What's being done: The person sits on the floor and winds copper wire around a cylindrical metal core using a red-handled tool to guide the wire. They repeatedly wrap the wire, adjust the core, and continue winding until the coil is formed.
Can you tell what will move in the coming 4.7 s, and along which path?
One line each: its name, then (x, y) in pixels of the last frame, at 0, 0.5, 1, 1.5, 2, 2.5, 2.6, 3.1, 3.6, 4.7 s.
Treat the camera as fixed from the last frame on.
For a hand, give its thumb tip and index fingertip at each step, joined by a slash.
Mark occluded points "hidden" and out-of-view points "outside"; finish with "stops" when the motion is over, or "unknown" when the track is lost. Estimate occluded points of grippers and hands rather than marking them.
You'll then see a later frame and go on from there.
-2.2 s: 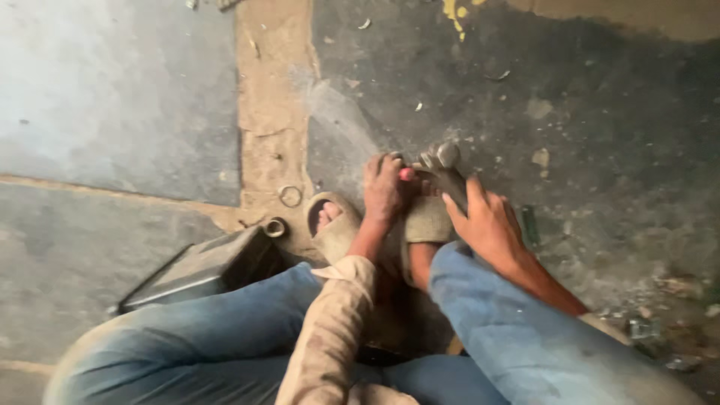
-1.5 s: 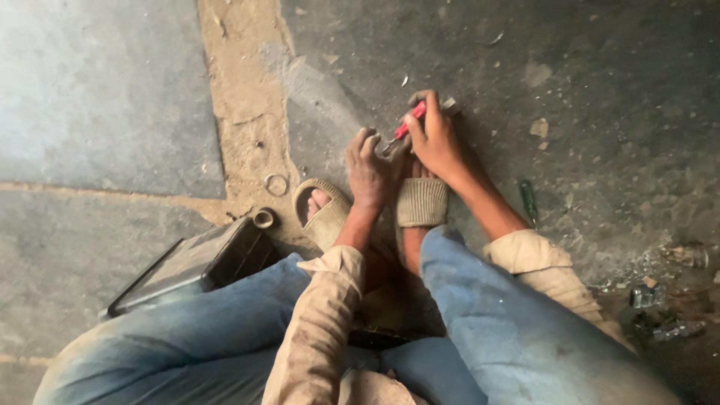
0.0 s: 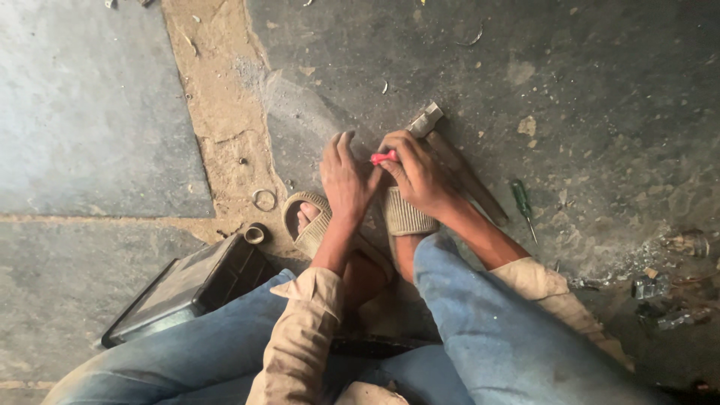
hammer: (449, 155) (449, 155) (449, 155) (455, 104) (496, 116) (528, 147) (456, 102) (438, 107) (522, 53) (522, 53)
red-handled screwdriver: (380, 159) (382, 122) (386, 76) (382, 78) (389, 77) (391, 73) (393, 76) (401, 77) (392, 72) (460, 40)
cylindrical metal housing: (360, 152) (358, 116) (363, 76) (360, 48) (360, 39) (358, 31) (355, 27) (357, 15) (354, 21) (361, 58)
left hand: (381, 159)/(347, 125) (380, 125)/(347, 89) (382, 90)/(380, 49) (396, 78)/(386, 34) (402, 77)/(384, 32) (405, 67)/(386, 24) (400, 56)/(379, 11) (394, 41)/(380, 2) (395, 51)/(371, 5) (374, 77)/(338, 17)
right hand: (383, 163)/(386, 149) (381, 123)/(384, 109) (380, 75)/(386, 52) (467, 94)/(495, 55) (495, 89)/(520, 43) (474, 122)/(502, 102) (471, 106)/(502, 95) (444, 114)/(472, 97) (399, 97)/(418, 27) (476, 51)/(492, 23)

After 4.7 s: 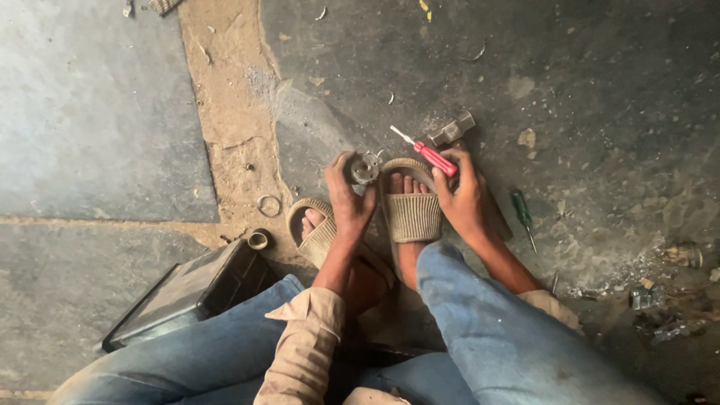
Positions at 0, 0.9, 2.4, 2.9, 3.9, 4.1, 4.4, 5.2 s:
red-handled screwdriver: (428, 153) (430, 184) (539, 155) (529, 142) (466, 123) stops
cylindrical metal housing: (363, 169) (367, 139) (429, 121) (427, 151) (446, 185) (447, 180) (450, 178) (453, 183)
copper wire spool: hidden hidden hidden hidden hidden (447, 177) (451, 175) (468, 167)
round silver end cap: (363, 168) (345, 135) (407, 109) (430, 140) (453, 168) (457, 150) (459, 149) (483, 122)
left hand: (372, 177)/(350, 149) (343, 113)/(359, 118) (408, 101)/(434, 108) (448, 162)/(417, 128) (465, 193)/(432, 148) (468, 186)/(436, 145) (469, 187)/(428, 128) (476, 193)/(441, 136)
right hand: (435, 169)/(444, 153) (438, 192)/(447, 174) (563, 140)/(584, 141) (518, 144)/(550, 114) (465, 169)/(460, 156) (464, 156)/(461, 154) (470, 143)/(467, 149) (503, 117)/(493, 124)

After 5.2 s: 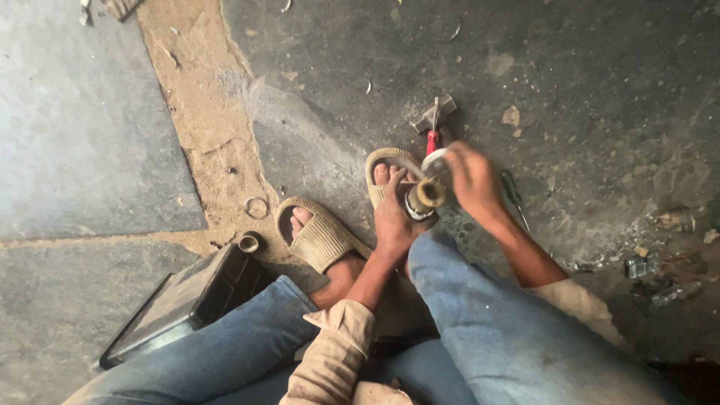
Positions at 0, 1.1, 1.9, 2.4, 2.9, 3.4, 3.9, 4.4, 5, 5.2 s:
cylindrical metal housing: (417, 206) (413, 207) (460, 249) (490, 277) hidden hidden hidden hidden (449, 170) (449, 170)
copper wire spool: (428, 194) (509, 202) (509, 202) (509, 202) (509, 202) (585, 204) outside (554, 112) (541, 64) (550, 92)
round silver end cap: (434, 159) (493, 214) (493, 214) (493, 214) (493, 214) (554, 200) (661, 176) (509, 77) (509, 77) (495, 84)
left hand: (438, 213)/(404, 167) (465, 244)/(423, 193) (469, 359)/(456, 290) (435, 331)/(429, 285) (424, 320)/(423, 283) (394, 317)/(396, 288) (304, 368)/(319, 326) (351, 261)/(348, 244) (342, 254)/(338, 239) (379, 261)/(361, 232)
right hand: (452, 151)/(446, 154) (481, 242)/(473, 240) (458, 379)/(457, 355) (514, 331)/(540, 317) (606, 315)/(660, 323) (502, 240)/(542, 208) outside (613, 230)/(680, 184) (498, 62)/outside (517, 99)/(575, 21)

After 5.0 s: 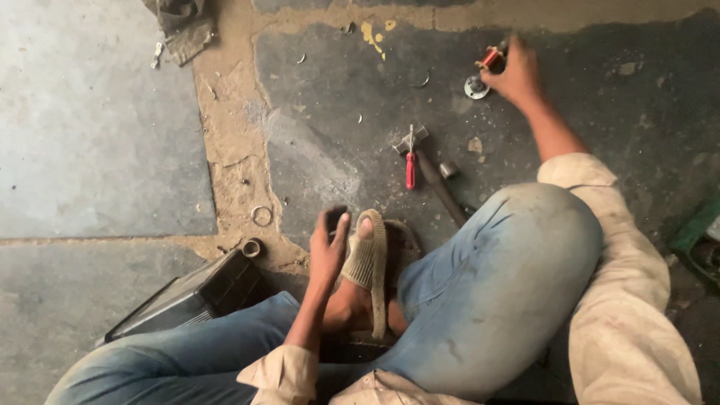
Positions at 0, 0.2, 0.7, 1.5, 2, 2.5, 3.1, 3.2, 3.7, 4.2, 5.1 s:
copper wire spool: (492, 57) (492, 61) (412, 316) (360, 387) (362, 369) (379, 374) (394, 339) (395, 333) (379, 346) (362, 350) (299, 285)
round silver end cap: (476, 87) (465, 84) (385, 270) (348, 316) (349, 319) (254, 305) (493, 225) (488, 223) (464, 212) stops
left hand: (345, 217)/(342, 209) (375, 210)/(361, 190) (391, 344)/(376, 316) (313, 361)/(346, 360) (300, 355)/(348, 351) (204, 321)/(234, 348) (451, 242)/(450, 228) (426, 256)/(431, 238) (341, 362)/(340, 334) (333, 355)/(325, 338) (266, 283)/(292, 256)
right hand: (462, 59)/(497, 8) (468, 63)/(504, 19) (396, 337)/(398, 276) (348, 390)/(328, 371) (355, 373)/(336, 361) (381, 377)/(367, 370) (398, 370)/(381, 312) (392, 363)/(381, 312) (407, 344)/(360, 325) (386, 345)/(349, 323) (607, 241)/(589, 249)

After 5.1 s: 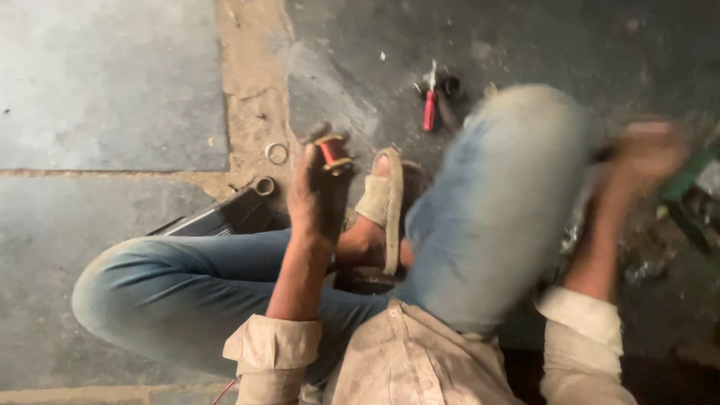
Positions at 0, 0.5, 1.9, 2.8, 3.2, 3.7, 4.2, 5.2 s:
copper wire spool: (333, 155) (305, 154) (335, 189) (306, 204) (314, 200) (324, 202) (314, 195) (303, 181)
red-handled pliers: hidden hidden (531, 295) (355, 209) (368, 209) (385, 207) (418, 191) (375, 197)
left hand: (302, 145)/(325, 129) (310, 148)/(324, 141) (360, 187)/(333, 143) (332, 207)/(289, 151) (332, 208)/(287, 142) (346, 214)/(310, 143) (343, 200)/(291, 134) (324, 190)/(256, 129)
right hand: (619, 123)/(599, 140) (494, 221)/(498, 226) (518, 269)/(517, 278) (378, 217)/(388, 206) (373, 231)/(389, 215) (391, 230)/(399, 245) (398, 196)/(397, 179) (381, 219)/(391, 205)

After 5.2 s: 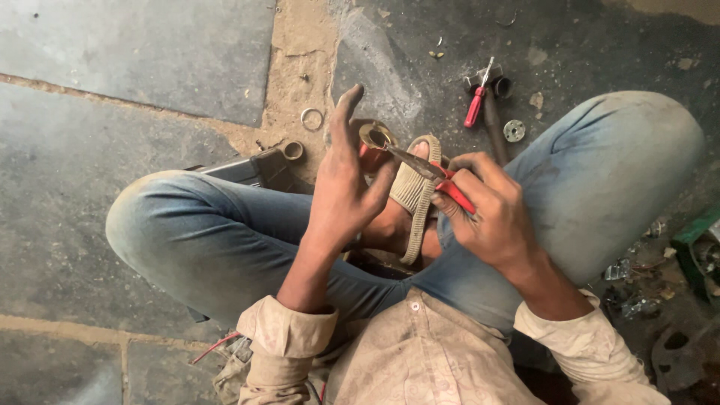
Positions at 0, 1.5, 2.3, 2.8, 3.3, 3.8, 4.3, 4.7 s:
copper wire spool: (375, 145) (372, 152) (390, 161) (401, 175) (317, 130) (337, 126) (361, 155) (366, 163)
red-handled pliers: (434, 174) (431, 171) (445, 177) (485, 146) (517, 166) (551, 228) (572, 267) (553, 253)
left hand: (390, 159)/(347, 87) (389, 159)/(361, 117) (411, 160)/(360, 108) (415, 192)/(404, 121) (340, 129)/(314, 90) (354, 129)/(313, 91) (370, 149)/(352, 129) (383, 163)/(367, 139)
right hand: (435, 196)/(448, 185) (431, 196)/(441, 177) (433, 197)/(451, 191) (473, 166)/(490, 176) (513, 179)/(511, 171) (531, 193)/(534, 196) (580, 254)/(586, 260) (555, 328)/(560, 333)

